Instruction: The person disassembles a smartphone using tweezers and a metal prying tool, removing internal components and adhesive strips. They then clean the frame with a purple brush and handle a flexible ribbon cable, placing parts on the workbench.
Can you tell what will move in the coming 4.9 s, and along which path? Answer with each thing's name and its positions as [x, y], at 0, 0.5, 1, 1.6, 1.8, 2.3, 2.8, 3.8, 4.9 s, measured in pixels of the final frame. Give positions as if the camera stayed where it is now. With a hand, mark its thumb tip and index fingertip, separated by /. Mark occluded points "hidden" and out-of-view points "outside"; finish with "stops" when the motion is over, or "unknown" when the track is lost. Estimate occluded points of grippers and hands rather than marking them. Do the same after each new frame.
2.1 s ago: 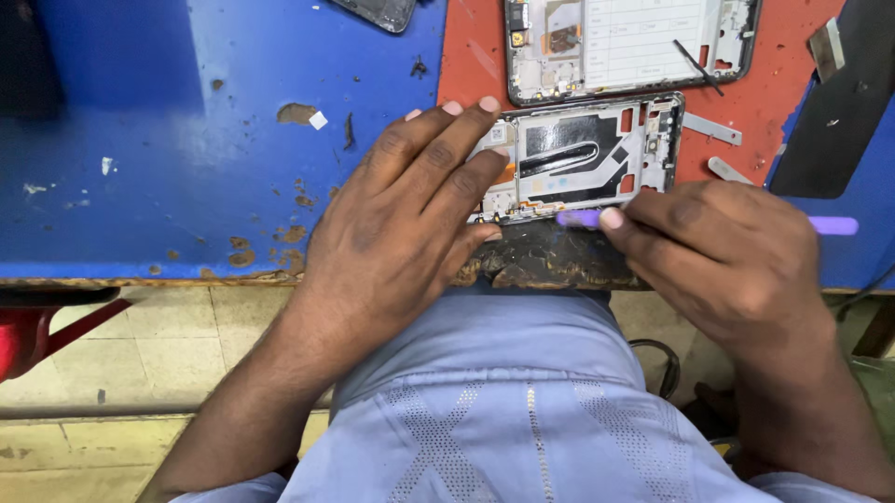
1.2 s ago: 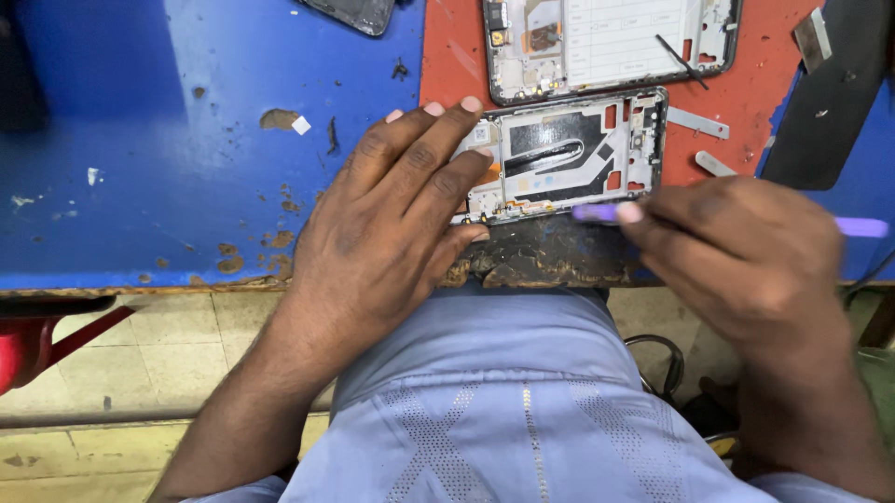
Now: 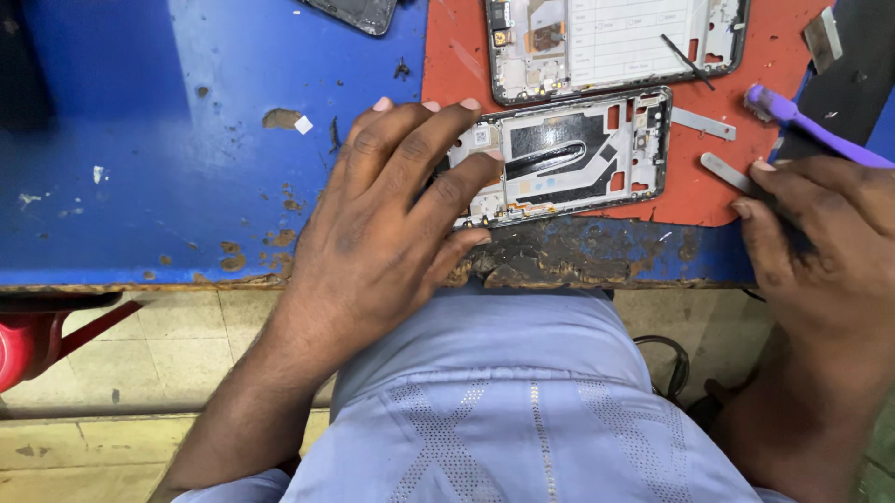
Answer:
silver phone midframe with black panel: [551, 159] [565, 165] [554, 164] [549, 182] [564, 202] [512, 223] [521, 210] [516, 224] [515, 224]
metal tweezers: [772, 200] [798, 201] [831, 202] [872, 212] [819, 248] [667, 350] [544, 320] [518, 322] [519, 313]
left hand: [482, 243]/[488, 163] [481, 246]/[499, 167] [486, 243]/[494, 151] [489, 262]/[505, 169] [510, 299]/[490, 153] [391, 134]/[520, 90] [433, 156]/[536, 92] [436, 136]/[536, 93] [443, 163]/[542, 101]
right hand: [750, 206]/[767, 184] [794, 223]/[803, 221] [835, 216]/[832, 205] [768, 163]/[775, 151] [661, 152]/[663, 103] [561, 202]/[578, 167] [503, 223]/[517, 207] [497, 210]/[511, 201] [494, 225]/[515, 210]

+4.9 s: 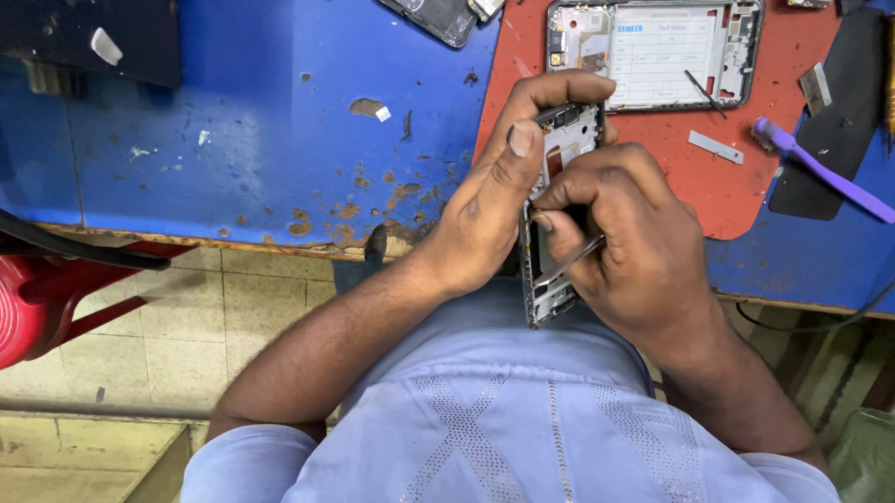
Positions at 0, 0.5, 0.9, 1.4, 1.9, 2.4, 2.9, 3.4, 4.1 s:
metal tweezers: [582, 254] [574, 256] [575, 260] [578, 273] [587, 259] [610, 268] [597, 264] [588, 263] [679, 225]
left hand: [518, 136]/[589, 106] [527, 139]/[591, 107] [525, 140]/[592, 109] [514, 131]/[588, 110] [510, 121]/[583, 102] [507, 118]/[584, 97] [513, 117]/[589, 105] [511, 122]/[587, 104] [497, 120]/[570, 90]
right hand: [536, 211]/[558, 197] [539, 219]/[564, 200] [538, 223]/[564, 203] [534, 237]/[560, 219] [542, 236]/[562, 221] [535, 237]/[568, 207] [547, 228]/[588, 200] [543, 237]/[581, 201] [606, 230]/[617, 188]

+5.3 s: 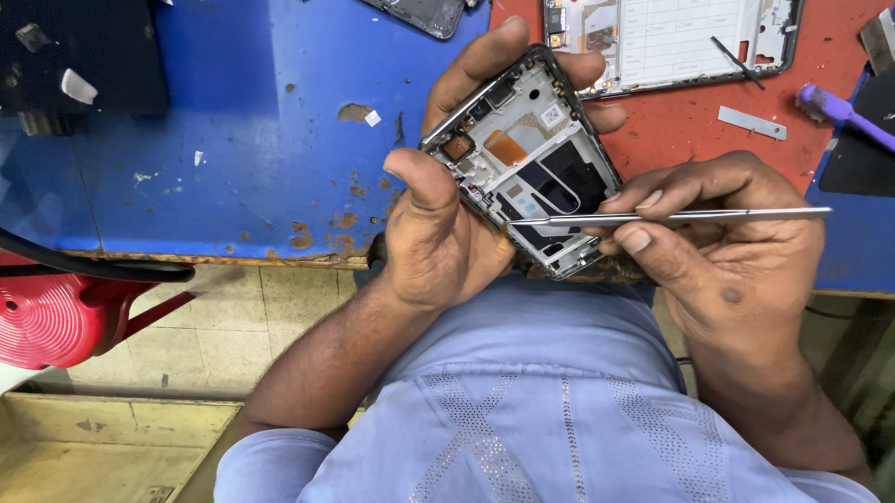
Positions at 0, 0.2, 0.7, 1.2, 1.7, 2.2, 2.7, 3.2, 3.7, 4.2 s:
metal tweezers: [671, 217] [674, 214] [676, 213] [677, 213] [673, 216] [683, 219] [684, 214] [681, 234] [753, 211] [834, 183]
left hand: [395, 163]/[506, 63] [395, 166]/[511, 57] [393, 163]/[509, 55] [393, 156]/[504, 56] [399, 161]/[477, 43] [393, 160]/[467, 45] [395, 163]/[469, 44] [393, 162]/[463, 51] [412, 166]/[454, 45] [508, 245]/[433, 101]
right hand: [634, 221]/[656, 202] [635, 219]/[661, 204] [640, 217]/[668, 201] [643, 217]/[675, 203] [642, 223]/[679, 214] [650, 220]/[701, 211] [655, 219]/[694, 201] [641, 232]/[688, 219] [756, 214]/[782, 197] [872, 191]/[877, 174]

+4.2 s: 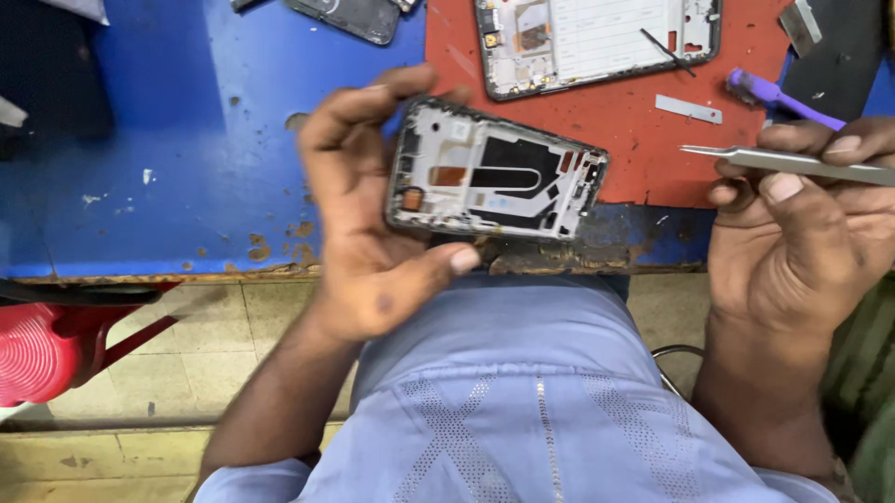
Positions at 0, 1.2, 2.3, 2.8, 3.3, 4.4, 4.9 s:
silver phone midframe with black panel: [492, 173] [557, 153] [561, 150] [562, 146] [555, 144] [549, 145] [544, 143]
metal tweezers: [800, 165] [690, 246] [716, 204] [718, 204] [722, 239] [751, 169] [650, 172]
small white plastic strip: hidden hidden hidden hidden hidden [569, 189] [553, 197]
left hand: [473, 249]/[382, 109] [516, 224]/[516, 106] [521, 226]/[517, 106] [517, 228]/[517, 110] [517, 226]/[509, 107] [543, 195]/[532, 177] [545, 211]/[530, 200]
right hand: [837, 171]/[842, 153] [619, 224]/[686, 218] [639, 199]/[693, 190] [645, 202]/[693, 196] [673, 221]/[719, 218] [766, 170]/[758, 171] [577, 216]/[580, 188]

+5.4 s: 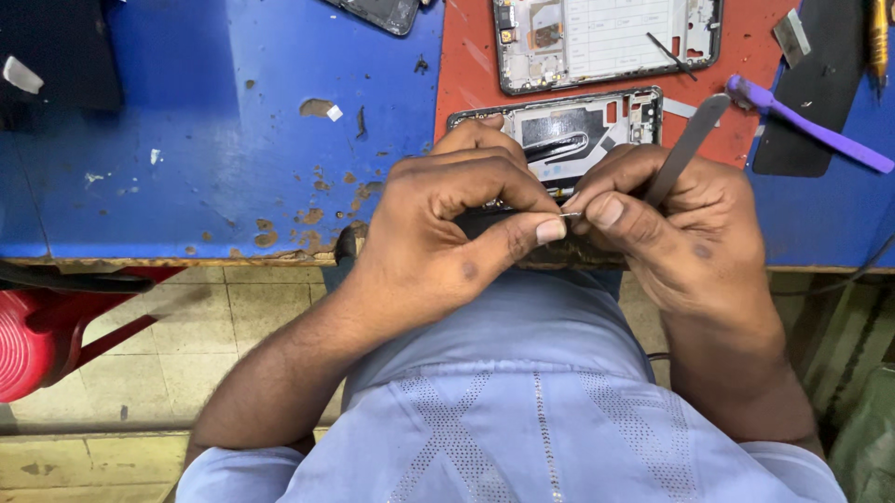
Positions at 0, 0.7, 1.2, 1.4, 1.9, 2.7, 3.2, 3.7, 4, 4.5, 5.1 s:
silver phone midframe with black panel: [559, 144] [559, 144] [559, 144] [559, 144] [558, 162] [594, 148] [596, 153] [573, 170] [562, 169] stops
metal tweezers: [677, 159] [738, 171] [778, 153] [767, 158] [753, 221] [757, 225] [730, 261] [746, 229] [710, 237] [693, 238] [681, 273]
small white plastic strip: [571, 215] [471, 155] [407, 116] [398, 107] [394, 121] stops
left hand: [554, 228]/[540, 224] [535, 204]/[529, 191] [386, 124]/[389, 111] [388, 141]/[386, 92] [509, 252]/[507, 136] [540, 204]/[505, 148] [543, 204]/[516, 157] [527, 244]/[512, 161] [515, 244]/[521, 175] [510, 223]/[519, 188] [510, 227]/[520, 185]
right hand: [601, 201]/[587, 213] [662, 155]/[666, 173] [728, 156]/[741, 126] [729, 166]/[736, 146] [825, 247]/[750, 200] [689, 216]/[752, 207] [643, 220]/[713, 220] [681, 225]/[735, 209] [628, 235]/[674, 220] [616, 245]/[658, 221] [589, 244]/[626, 234]

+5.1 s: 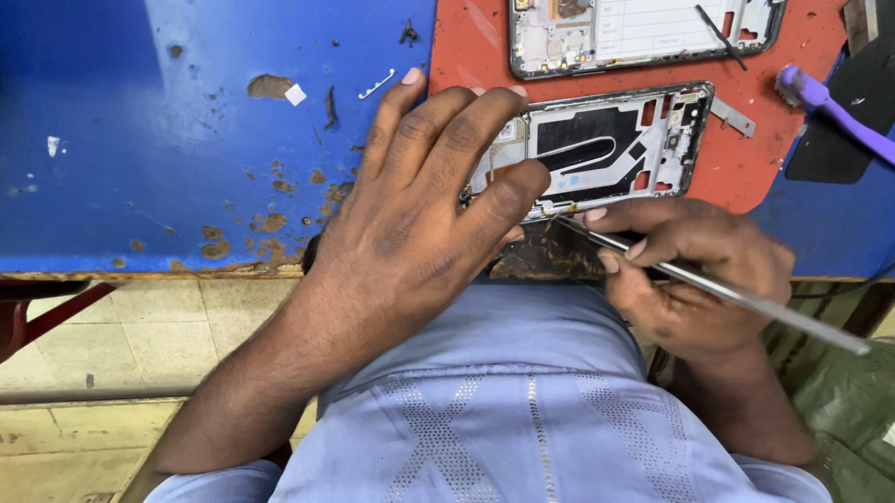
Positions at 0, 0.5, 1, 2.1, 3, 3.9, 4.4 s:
metal tweezers: [706, 282] [723, 262] [724, 279] [708, 283] [715, 292] [716, 283] [744, 275]
left hand: [514, 220]/[528, 173] [515, 220]/[526, 172] [512, 238]/[530, 169] [515, 235]/[530, 169] unknown
right hand: [601, 240]/[647, 234] [632, 251]/[672, 234] [626, 257]/[648, 244] [596, 252]/[632, 242] [607, 239]/[647, 239] [608, 242]/[636, 240] [646, 232]/[686, 227]

